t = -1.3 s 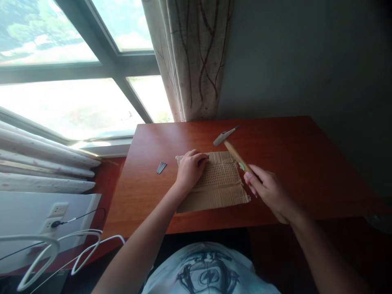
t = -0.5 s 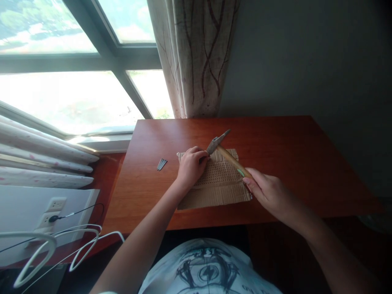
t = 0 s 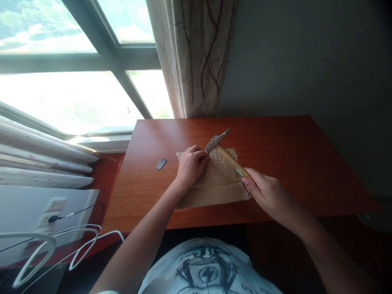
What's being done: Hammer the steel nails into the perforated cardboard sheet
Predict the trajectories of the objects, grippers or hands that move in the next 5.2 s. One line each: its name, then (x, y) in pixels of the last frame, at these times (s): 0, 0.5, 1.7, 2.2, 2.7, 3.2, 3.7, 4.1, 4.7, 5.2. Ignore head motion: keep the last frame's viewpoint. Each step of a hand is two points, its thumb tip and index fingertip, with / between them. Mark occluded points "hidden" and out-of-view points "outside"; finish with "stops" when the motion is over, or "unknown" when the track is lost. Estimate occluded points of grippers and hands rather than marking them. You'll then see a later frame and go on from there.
wooden-handled steel hammer: (231, 159) (229, 161) (229, 162) (227, 164) (227, 165) (243, 158) (296, 159) (284, 148) (269, 138) (267, 137)
left hand: (206, 157)/(210, 158) (206, 157)/(209, 158) (208, 178)/(208, 167) stops
right hand: (242, 180)/(238, 179) (241, 179)/(236, 177) (241, 182)/(237, 178) (239, 182)/(235, 179) (237, 183)/(234, 180) (248, 182)/(244, 177) (275, 154)/(276, 169) (266, 139)/(263, 156) (252, 134)/(255, 152) (250, 133)/(252, 151)

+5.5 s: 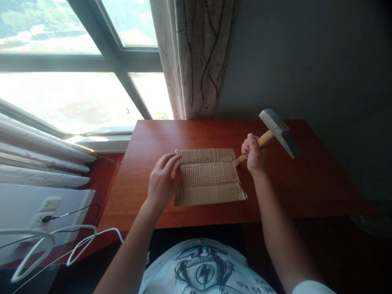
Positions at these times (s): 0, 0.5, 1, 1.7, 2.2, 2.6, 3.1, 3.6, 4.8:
steel nail: hidden hidden hidden hidden hidden hidden (159, 163) (159, 162) (162, 152)
left hand: (179, 166)/(182, 157) (154, 166)/(152, 161) (155, 167)/(154, 164) (158, 166)/(156, 162) (161, 165)/(159, 164) (161, 161)/(157, 160) (160, 163)/(159, 163) (158, 163)/(158, 163) (166, 156)/(163, 154)

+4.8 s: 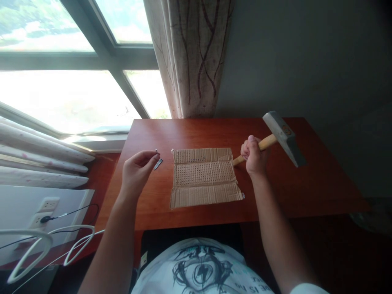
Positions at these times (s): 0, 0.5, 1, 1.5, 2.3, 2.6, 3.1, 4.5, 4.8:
wooden-handled steel hammer: (268, 141) (269, 142) (270, 142) (272, 143) (273, 143) (273, 143) (269, 143) (218, 149) (219, 149)
steel nail: (157, 153) (190, 154) (201, 154) stops
left hand: (161, 157)/(158, 154) (192, 157)/(189, 155) (199, 156)/(201, 156) stops
right hand: (251, 136)/(251, 154) (252, 137)/(252, 154) (254, 136)/(253, 154) (255, 136)/(255, 154) (254, 136)/(255, 155) (254, 136)/(255, 154) (252, 136)/(253, 154) (222, 155)/(229, 163) (221, 156)/(228, 163)

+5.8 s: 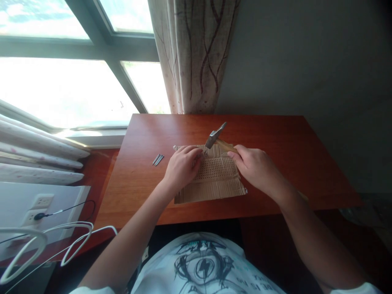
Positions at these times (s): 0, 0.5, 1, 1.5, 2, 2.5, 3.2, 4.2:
wooden-handled steel hammer: (227, 146) (225, 145) (221, 148) (220, 150) (220, 150) (226, 147) (277, 136) (277, 141)
left hand: (200, 158)/(204, 153) (202, 167)/(205, 160) (201, 167)/(206, 161) (201, 166)/(206, 161) (202, 166)/(206, 160) (201, 166)/(206, 161) (202, 167)/(206, 160) (156, 157)/(156, 157)
right hand: (229, 153)/(234, 160) (228, 151)/(234, 159) (225, 154)/(230, 160) (223, 155)/(228, 161) (223, 156)/(227, 162) (226, 152)/(229, 158) (264, 129)/(261, 145) (261, 133)/(261, 151)

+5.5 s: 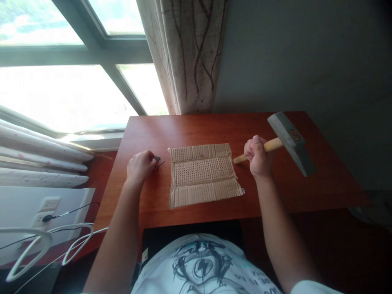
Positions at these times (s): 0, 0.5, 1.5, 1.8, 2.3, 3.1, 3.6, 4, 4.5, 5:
wooden-handled steel hammer: (274, 145) (274, 146) (281, 149) (280, 149) (280, 149) (278, 149) (281, 149) stops
steel nail: (154, 160) (152, 151) (197, 151) stops
left hand: (155, 158)/(154, 159) (155, 151)/(151, 149) (196, 152)/(196, 152) stops

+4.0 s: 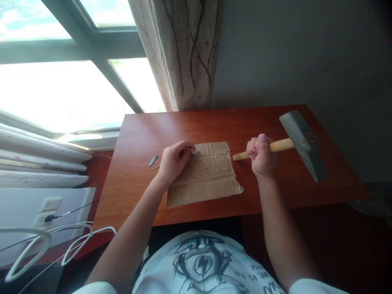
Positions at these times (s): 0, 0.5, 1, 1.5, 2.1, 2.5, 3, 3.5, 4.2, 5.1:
wooden-handled steel hammer: (282, 145) (280, 145) (282, 146) (282, 145) (275, 144) (230, 142) (217, 142) (213, 146) (216, 147) (214, 149)
left hand: (192, 150)/(194, 151) (193, 150)/(194, 150) (193, 150)/(193, 150) (193, 150)/(194, 149) (193, 152)/(194, 152) (192, 153)/(195, 152) (192, 152)/(195, 151) (192, 152)/(195, 152) (193, 153)/(197, 153) (194, 162)/(194, 153)
right hand: (262, 135)/(260, 155) (261, 135)/(258, 155) (262, 134)/(259, 154) (263, 135)/(260, 155) (256, 134)/(255, 154) (219, 148)/(229, 154) (215, 149)/(226, 156) (216, 151)/(224, 156) (218, 153)/(225, 157) (214, 155)/(220, 160)

